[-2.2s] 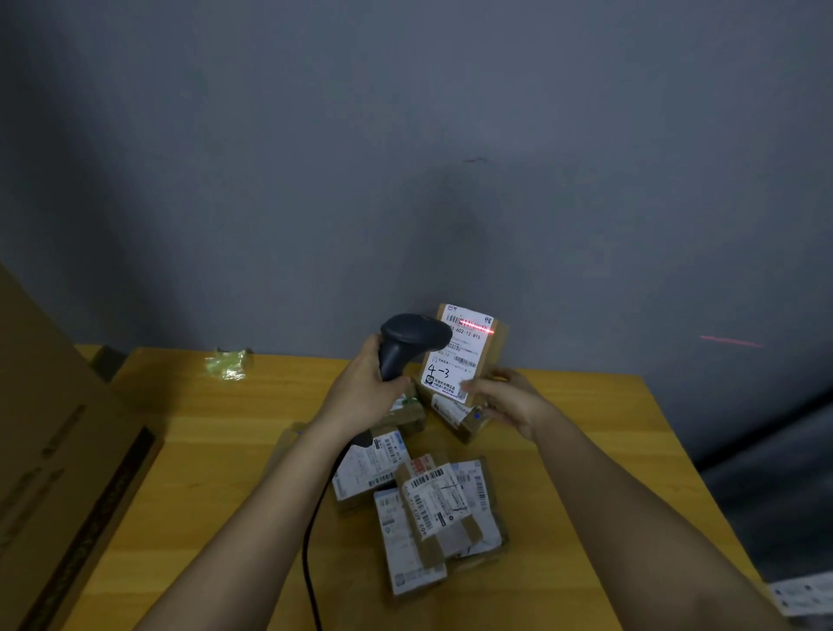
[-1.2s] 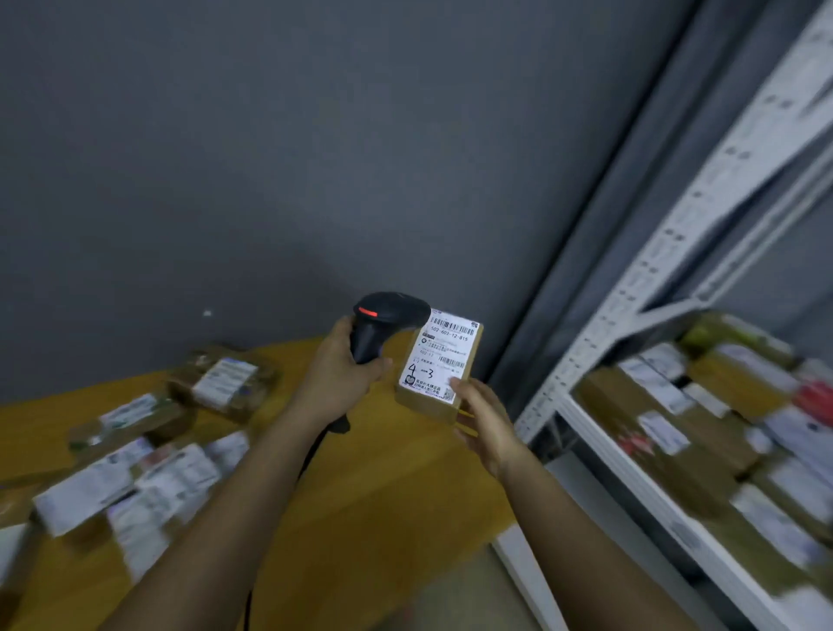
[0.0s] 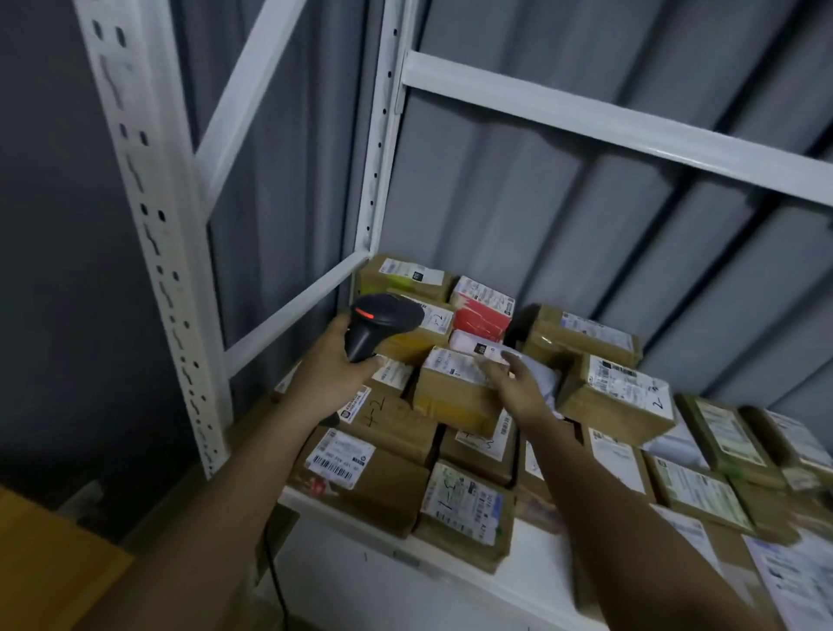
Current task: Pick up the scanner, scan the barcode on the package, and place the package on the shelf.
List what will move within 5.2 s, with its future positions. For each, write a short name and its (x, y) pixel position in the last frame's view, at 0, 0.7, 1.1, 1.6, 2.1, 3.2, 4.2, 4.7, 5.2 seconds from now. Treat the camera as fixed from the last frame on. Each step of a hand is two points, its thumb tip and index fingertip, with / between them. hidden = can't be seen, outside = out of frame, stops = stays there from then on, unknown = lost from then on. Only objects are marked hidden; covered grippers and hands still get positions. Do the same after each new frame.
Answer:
black handheld barcode scanner: (375, 324) (369, 349) (116, 537) hidden hidden hidden hidden hidden hidden
left hand: (384, 359)/(371, 321) (382, 379)/(364, 349) (157, 568)/(107, 537) unknown
right hand: (473, 358)/(496, 353) (441, 394)/(449, 358) (252, 508)/(238, 490) outside unknown

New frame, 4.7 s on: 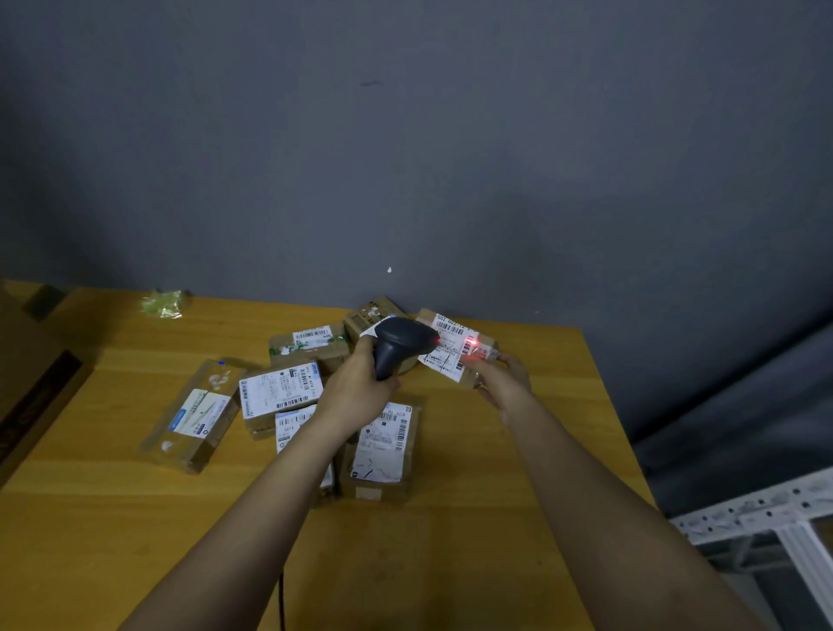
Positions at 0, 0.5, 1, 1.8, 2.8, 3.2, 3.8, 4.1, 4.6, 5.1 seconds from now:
black handheld barcode scanner: (397, 345) (405, 344) (524, 369) outside outside outside (462, 512) (307, 456) (299, 461) (330, 452)
small taped box with red marking: (454, 347) (464, 352) (579, 395) outside outside outside stops
flat brown box with large white label: (381, 449) (381, 449) (381, 449) (381, 449) (381, 449) (381, 449) (381, 449) (381, 449) (380, 445) (402, 438)
left hand: (401, 375)/(389, 344) (411, 374)/(399, 344) (524, 406)/(513, 379) outside outside outside (486, 551)/(460, 524) (330, 490)/(309, 473) (316, 490)/(298, 473) (346, 484)/(330, 465)
right hand: (462, 357)/(481, 351) (472, 363)/(493, 357) (603, 402)/(603, 409) outside outside outside (576, 563)/(567, 539) (418, 525)/(419, 515) (374, 457)/(425, 406) (397, 466)/(439, 407)

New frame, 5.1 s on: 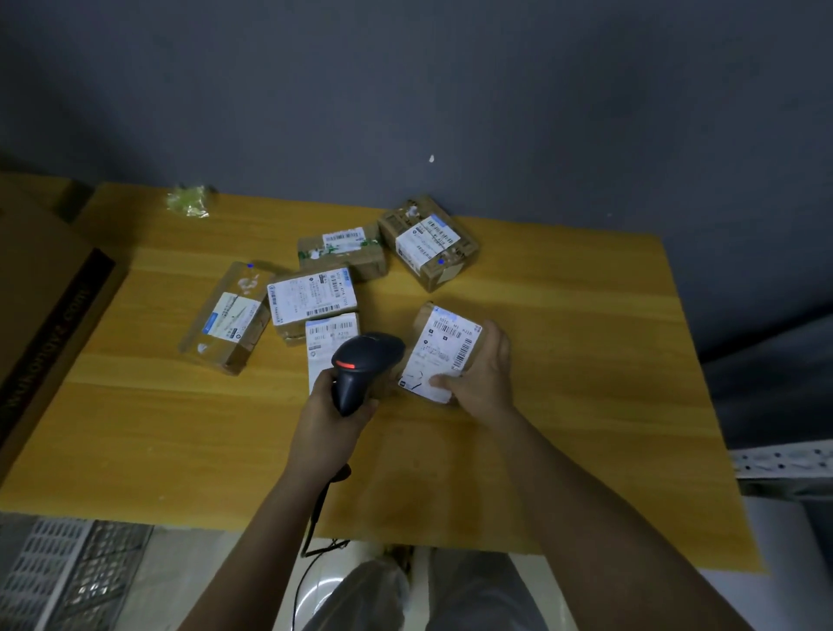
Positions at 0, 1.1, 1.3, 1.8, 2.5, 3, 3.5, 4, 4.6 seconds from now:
black handheld barcode scanner: (359, 366) (434, 358) (435, 352) (470, 347) outside hidden hidden hidden hidden
flat brown box with large white label: (440, 354) (473, 337) (476, 336) (519, 377) outside hidden hidden hidden hidden
left hand: (377, 400)/(360, 379) (435, 395)/(424, 363) (435, 388)/(424, 360) (477, 382)/(465, 344) outside unknown
right hand: (433, 382)/(483, 322) (487, 350)/(512, 298) (487, 349)/(516, 300) (531, 385)/(558, 362) outside unknown

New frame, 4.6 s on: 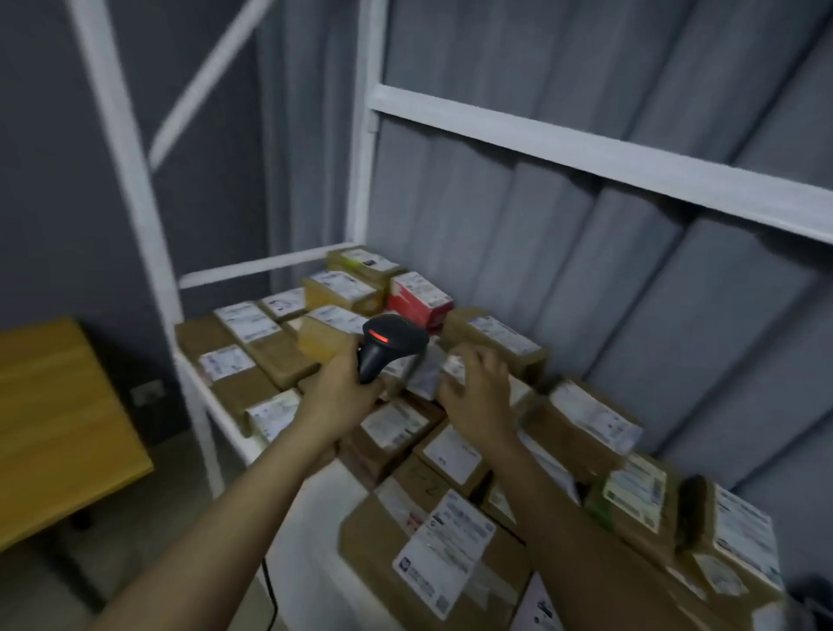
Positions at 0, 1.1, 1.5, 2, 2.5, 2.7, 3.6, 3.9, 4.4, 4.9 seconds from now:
black handheld barcode scanner: (384, 343) outside outside outside outside outside outside outside outside outside
left hand: (381, 375)/(375, 344) outside outside outside outside outside outside outside outside outside
right hand: (442, 375)/(453, 352) outside outside outside outside outside outside outside outside outside

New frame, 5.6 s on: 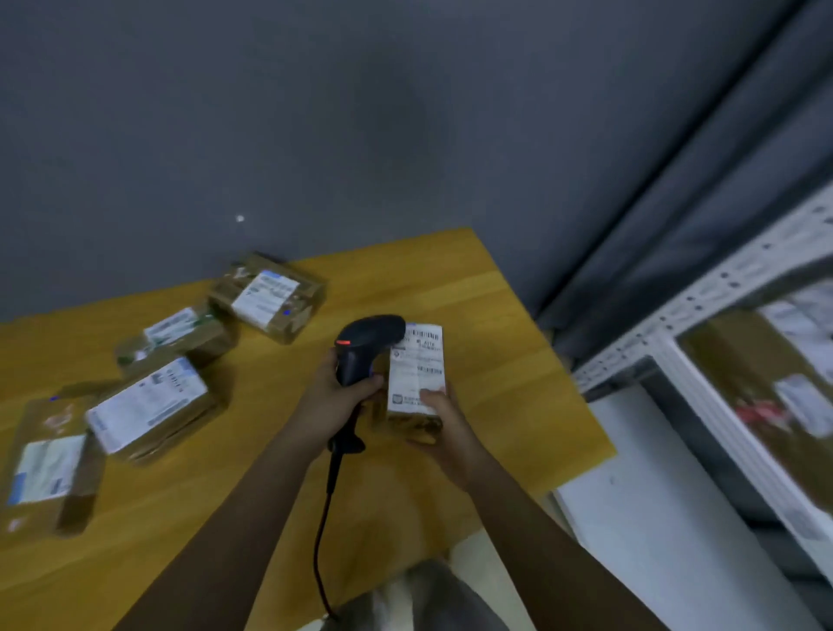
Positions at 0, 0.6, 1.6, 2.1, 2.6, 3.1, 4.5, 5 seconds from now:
black handheld barcode scanner: (359, 347) outside outside outside outside outside (91, 383) (87, 384)
narrow brown box with long white label: (414, 376) outside outside outside outside stops
left hand: (385, 373)/(365, 342) outside outside outside outside outside (119, 413)/(74, 389) (109, 415)/(98, 417)
right hand: (413, 391)/(417, 372) outside outside outside outside outside (272, 373)/(267, 376) (179, 391)/(187, 380)

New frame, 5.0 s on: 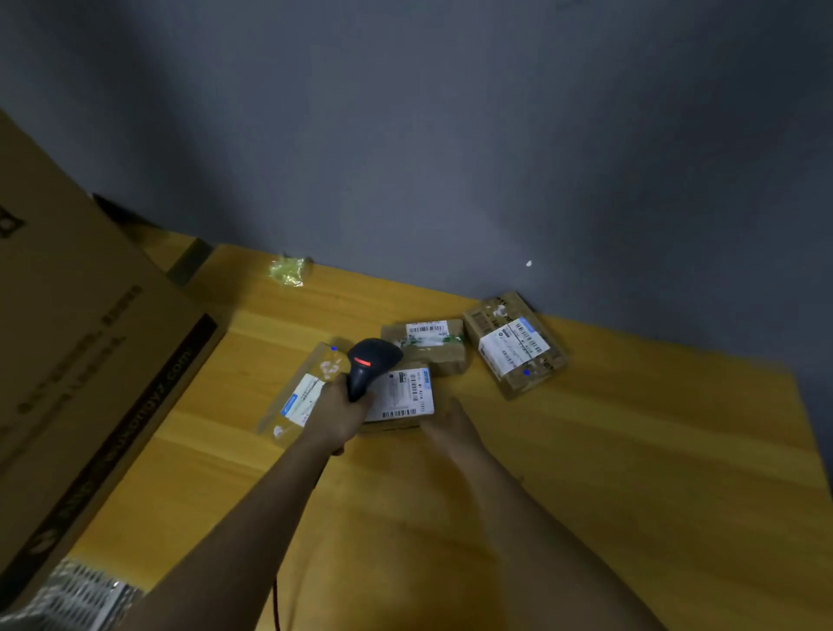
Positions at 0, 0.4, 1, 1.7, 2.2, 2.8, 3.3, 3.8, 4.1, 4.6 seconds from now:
black handheld barcode scanner: (367, 366) (386, 370) (548, 185) (650, 178) (647, 179) outside hidden hidden hidden hidden
brown box with blue-cornered white label: (397, 397) (427, 388) (604, 271) (697, 213) (696, 220) outside hidden hidden hidden hidden
left hand: (368, 399)/(361, 397) (387, 407)/(388, 395) (552, 239)/(539, 226) (636, 255)/(626, 190) (633, 254)/(624, 189) outside unknown
right hand: (418, 406)/(424, 394) (443, 395)/(465, 381) (663, 257)/(697, 215) (794, 185)/outside (789, 194)/outside outside unknown

